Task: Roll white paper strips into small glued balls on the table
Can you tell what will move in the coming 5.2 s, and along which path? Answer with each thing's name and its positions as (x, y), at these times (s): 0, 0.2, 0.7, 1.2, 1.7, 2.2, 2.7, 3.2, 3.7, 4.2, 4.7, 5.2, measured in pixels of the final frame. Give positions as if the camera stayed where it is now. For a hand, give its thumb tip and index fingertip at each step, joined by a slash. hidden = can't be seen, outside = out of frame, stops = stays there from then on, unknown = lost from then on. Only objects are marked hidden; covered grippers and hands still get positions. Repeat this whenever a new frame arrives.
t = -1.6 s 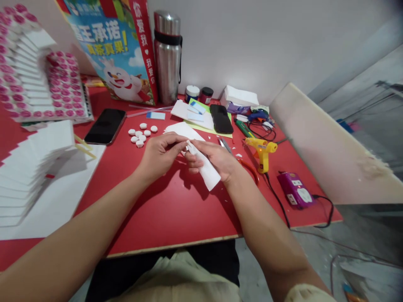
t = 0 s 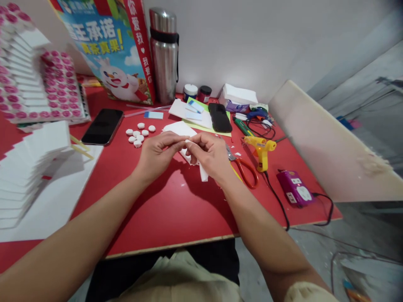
white tissue paper strip: (201, 168) (201, 168) (200, 159) (191, 154) (189, 155) (192, 161) (194, 157) (195, 157) (196, 154) (187, 151) (186, 148) (188, 151)
right hand: (186, 141)/(188, 148) (184, 141)/(187, 146) (190, 131)/(185, 145) (185, 141)/(188, 149) (185, 143)/(183, 149) (186, 142)/(186, 154) (188, 142)/(185, 151) (191, 135)/(186, 146) (188, 139)/(186, 147) (185, 142)/(184, 153) (187, 144)/(185, 149) (189, 143)/(188, 151)

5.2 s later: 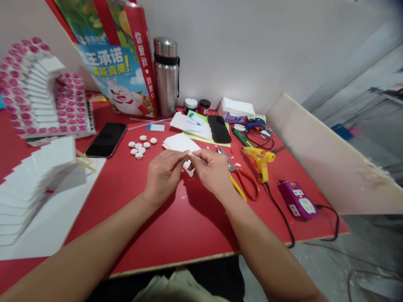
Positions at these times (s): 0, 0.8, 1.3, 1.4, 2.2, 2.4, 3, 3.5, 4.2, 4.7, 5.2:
white tissue paper strip: (188, 164) (199, 168) (198, 171) (198, 171) (188, 165) (188, 165) (190, 167) (189, 165) stops
right hand: (189, 156)/(188, 164) (201, 144)/(188, 156) (191, 153)/(184, 159) (191, 154)/(185, 159) (185, 154)/(188, 162) (186, 156)/(190, 164) (190, 158)/(190, 166) (189, 154)/(189, 159) (184, 154)/(184, 160) (189, 154)/(191, 168) (189, 158)/(197, 170)

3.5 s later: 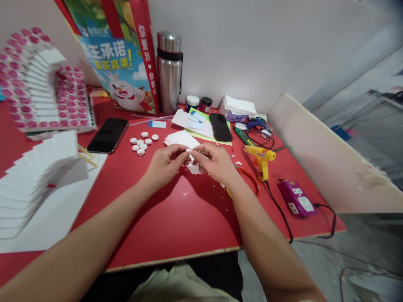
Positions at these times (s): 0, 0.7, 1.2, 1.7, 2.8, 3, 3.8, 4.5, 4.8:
right hand: (191, 151)/(191, 156) (187, 151)/(187, 157) (192, 151)/(193, 165) (192, 155)/(200, 167) (190, 153)/(192, 164) (197, 142)/(192, 161) (190, 154)/(192, 162) (192, 154)/(192, 163) (190, 156)/(193, 166)

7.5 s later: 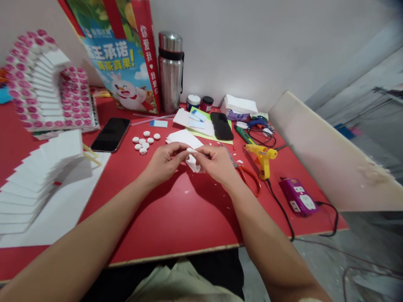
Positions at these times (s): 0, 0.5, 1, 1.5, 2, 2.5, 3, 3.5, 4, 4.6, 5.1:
right hand: (191, 152)/(191, 160) (191, 152)/(190, 161) (189, 155)/(192, 167) (186, 156)/(188, 166) (189, 154)/(188, 160) (196, 144)/(186, 151) (191, 148)/(188, 153) (186, 152)/(182, 159) (191, 153)/(190, 157) (190, 156)/(190, 165) (192, 155)/(192, 162)

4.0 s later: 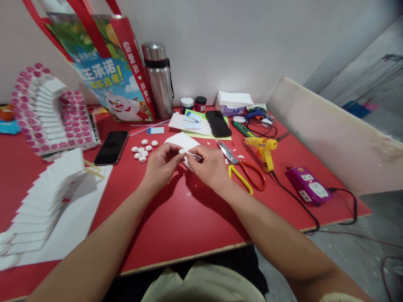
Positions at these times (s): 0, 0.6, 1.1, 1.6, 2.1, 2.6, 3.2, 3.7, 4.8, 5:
right hand: (187, 155)/(187, 159) (187, 158)/(188, 167) (189, 157)/(190, 164) (194, 140)/(189, 154) (192, 149)/(187, 153) (184, 154)/(190, 164) (189, 155)/(189, 164) (189, 159)/(189, 166) (191, 161)/(191, 168) (189, 159)/(189, 165)

